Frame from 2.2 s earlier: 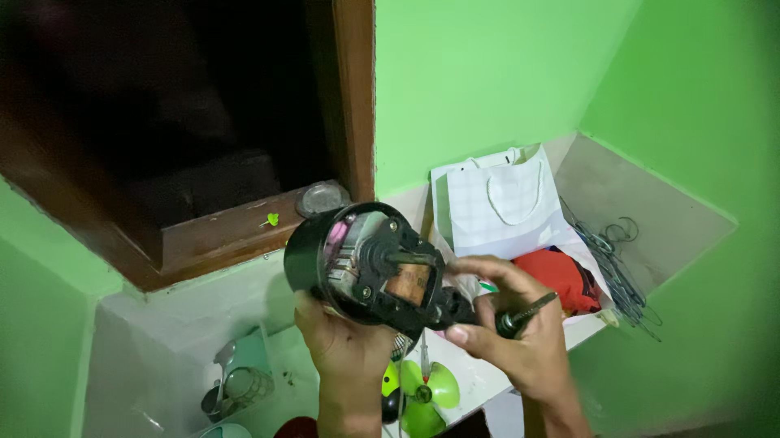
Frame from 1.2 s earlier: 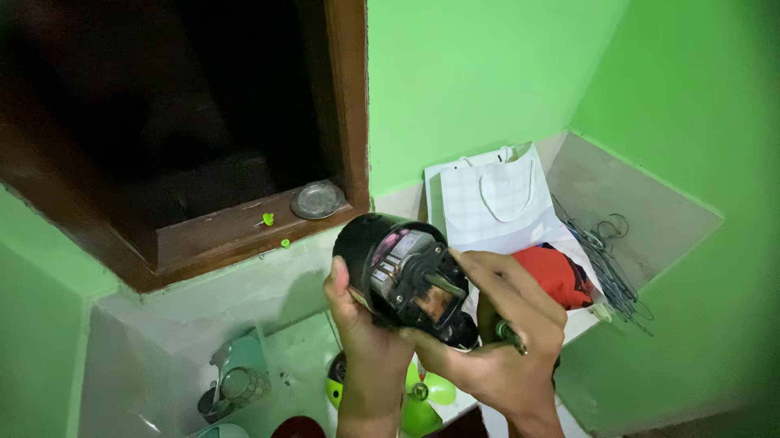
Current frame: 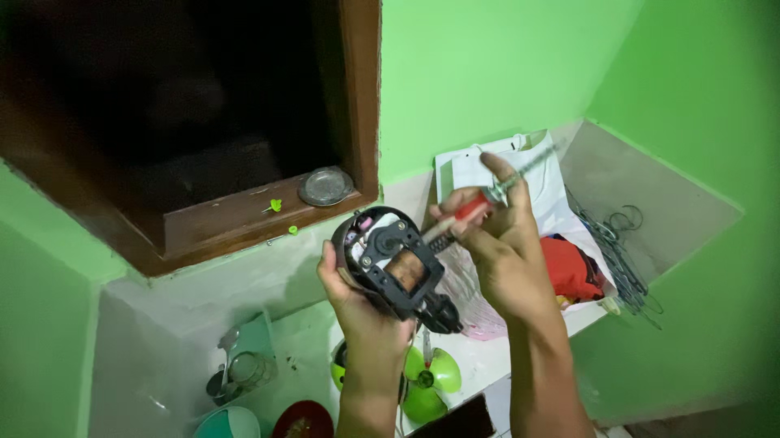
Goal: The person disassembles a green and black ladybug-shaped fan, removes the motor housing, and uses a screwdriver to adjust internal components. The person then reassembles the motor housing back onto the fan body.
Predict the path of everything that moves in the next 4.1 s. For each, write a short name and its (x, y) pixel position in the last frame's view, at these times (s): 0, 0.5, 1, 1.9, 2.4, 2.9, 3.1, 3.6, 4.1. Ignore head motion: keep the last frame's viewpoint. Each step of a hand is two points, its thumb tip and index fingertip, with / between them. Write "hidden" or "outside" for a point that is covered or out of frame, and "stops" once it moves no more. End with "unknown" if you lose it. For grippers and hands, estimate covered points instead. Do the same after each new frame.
black fan motor housing: (390, 263) (343, 261) (340, 265) (355, 265) (375, 272) (362, 271) stops
screwdriver with stars-and-stripes handle: (480, 204) (448, 247) (449, 272) (411, 249) (394, 255) (408, 258) (409, 251) (411, 248) (405, 250)
left hand: (322, 246)/(367, 223) (275, 257)/(320, 226) (273, 257)/(320, 224) (295, 261)/(332, 233) (315, 260)/(352, 239) (303, 263)/(344, 237) stops
right hand: (458, 226)/(485, 165) (452, 269)/(456, 219) (453, 285)/(466, 238) (417, 257)/(436, 214) (402, 275)/(409, 215) (435, 286)/(442, 230) (437, 281)/(443, 217) (435, 273)/(441, 210) (426, 262)/(439, 204)

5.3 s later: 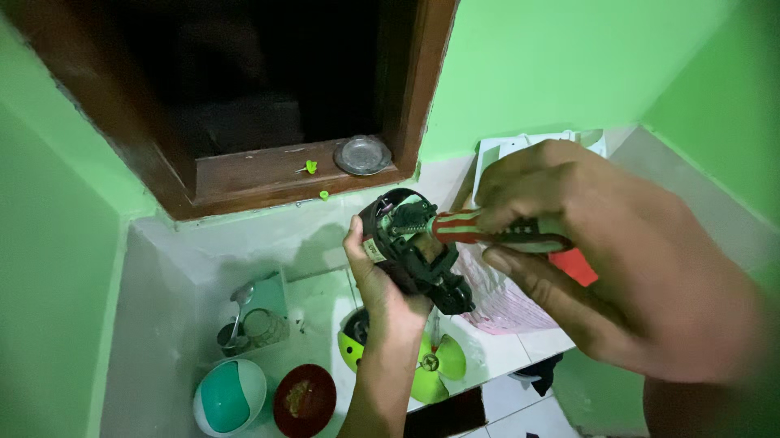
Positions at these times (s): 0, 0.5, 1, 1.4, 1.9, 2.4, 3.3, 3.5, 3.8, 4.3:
screwdriver with stars-and-stripes handle: (473, 226) (477, 230) (475, 217) (481, 226) (481, 227) (480, 228) (474, 231) (480, 214) (483, 223) (484, 197)
right hand: (502, 264)/(499, 216) (498, 269)/(501, 216) (503, 259)/(493, 215) (493, 267)/(503, 219) (494, 262)/(503, 223) (504, 270)/(505, 218) (504, 269)/(514, 224) (500, 224)/(515, 165) (509, 254)/(512, 208) (507, 216)/(521, 158)

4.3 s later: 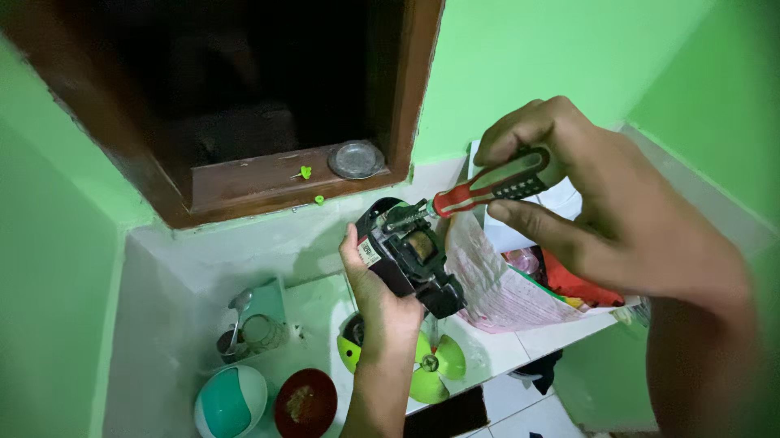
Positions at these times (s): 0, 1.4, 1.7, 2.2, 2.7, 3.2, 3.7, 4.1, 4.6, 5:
black fan motor housing: (403, 249) (414, 260) (414, 259) (417, 259) (418, 260) (422, 261) (413, 264) (413, 266) (418, 269) (418, 271)
screwdriver with stars-and-stripes handle: (469, 195) (452, 180) (445, 174) (447, 176) (451, 177) (449, 178) (451, 203) (458, 229) (463, 240) (469, 241)
left hand: (348, 228)/(383, 215) (357, 235)/(399, 227) (355, 233)/(402, 226) (361, 234)/(408, 228) (361, 233)/(406, 226) (366, 235)/(409, 229) (359, 237)/(408, 229) (362, 238)/(413, 232) (369, 237)/(411, 234) (367, 239)/(408, 237)
right hand: (491, 211)/(502, 156) (453, 180)/(475, 128) (446, 177)/(463, 127) (451, 166)/(459, 109) (453, 166)/(465, 109) (449, 161)/(460, 115) (453, 204)/(468, 155) (468, 254)/(485, 208) (472, 268)/(483, 223) (496, 266)/(494, 226)

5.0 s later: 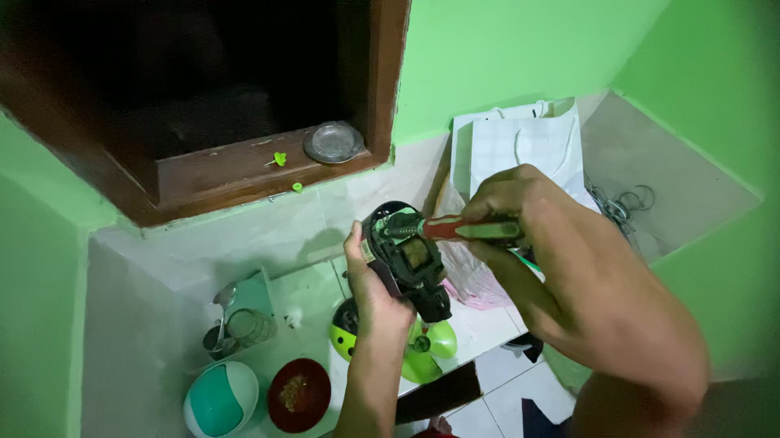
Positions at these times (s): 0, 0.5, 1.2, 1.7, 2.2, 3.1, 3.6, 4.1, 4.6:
screwdriver with stars-and-stripes handle: (448, 227) (453, 222) (455, 217) (452, 222) (455, 222) (461, 213) (461, 213) (463, 216) (460, 206)
left hand: (350, 225)/(392, 220) (353, 228)/(392, 224) (363, 232)/(407, 230) (362, 230)/(401, 228) (366, 230)/(409, 227) stops
right hand: (479, 253)/(474, 211) (462, 217)/(487, 185) (458, 206)/(490, 181) (468, 214)/(498, 190) (462, 218)/(486, 188) (466, 218)/(494, 177) (475, 212)/(498, 186) (469, 223)/(485, 186) (467, 197)/(477, 172)

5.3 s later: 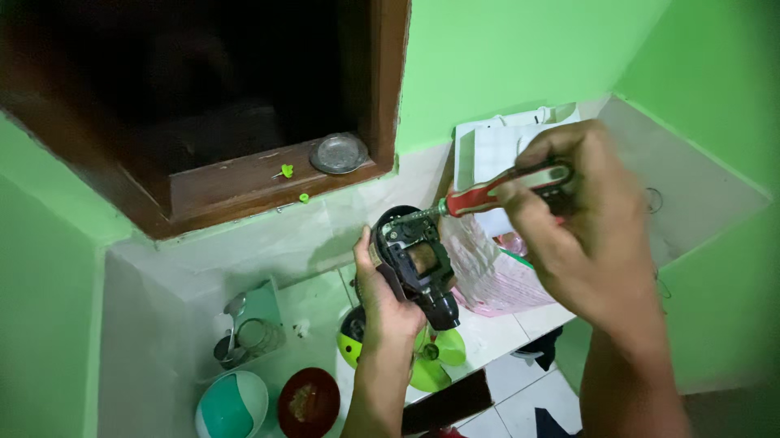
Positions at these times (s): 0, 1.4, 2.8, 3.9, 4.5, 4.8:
screwdriver with stars-and-stripes handle: (478, 198) (463, 200) (480, 195) (495, 199) (484, 201) (497, 205)
left hand: (359, 227)/(406, 227) (350, 231)/(399, 231) (363, 229)/(417, 225) (373, 235)/(421, 233) stops
right hand: (513, 185)/(536, 164) (474, 196)/(515, 175) (475, 205)/(492, 158) (492, 203)/(519, 171) (485, 193)/(512, 171) (486, 219)/(494, 176)

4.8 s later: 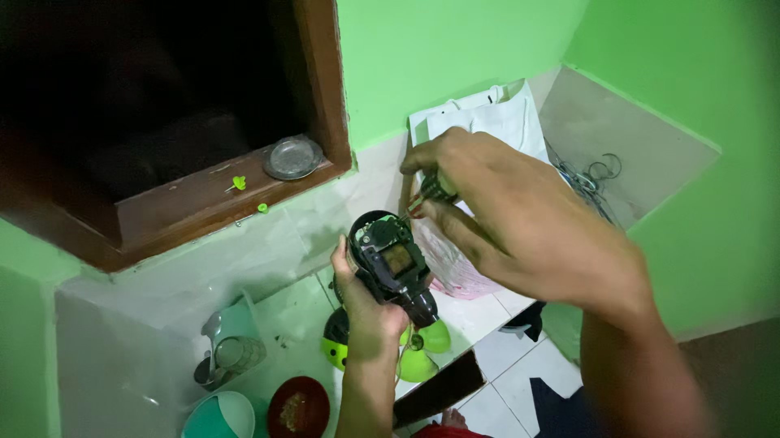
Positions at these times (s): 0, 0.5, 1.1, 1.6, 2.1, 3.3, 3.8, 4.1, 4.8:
screwdriver with stars-and-stripes handle: (427, 195) (421, 192) (427, 185) (419, 184) (422, 185) (415, 182) (421, 185) (420, 196) (420, 181)
right hand: (419, 210)/(419, 166) (417, 216)/(434, 181) (419, 187)/(436, 155) (414, 186)/(421, 148) (411, 188)/(417, 154) (418, 198)/(428, 152) (414, 191)/(430, 151) (415, 214)/(406, 173) (412, 175)/(424, 146)

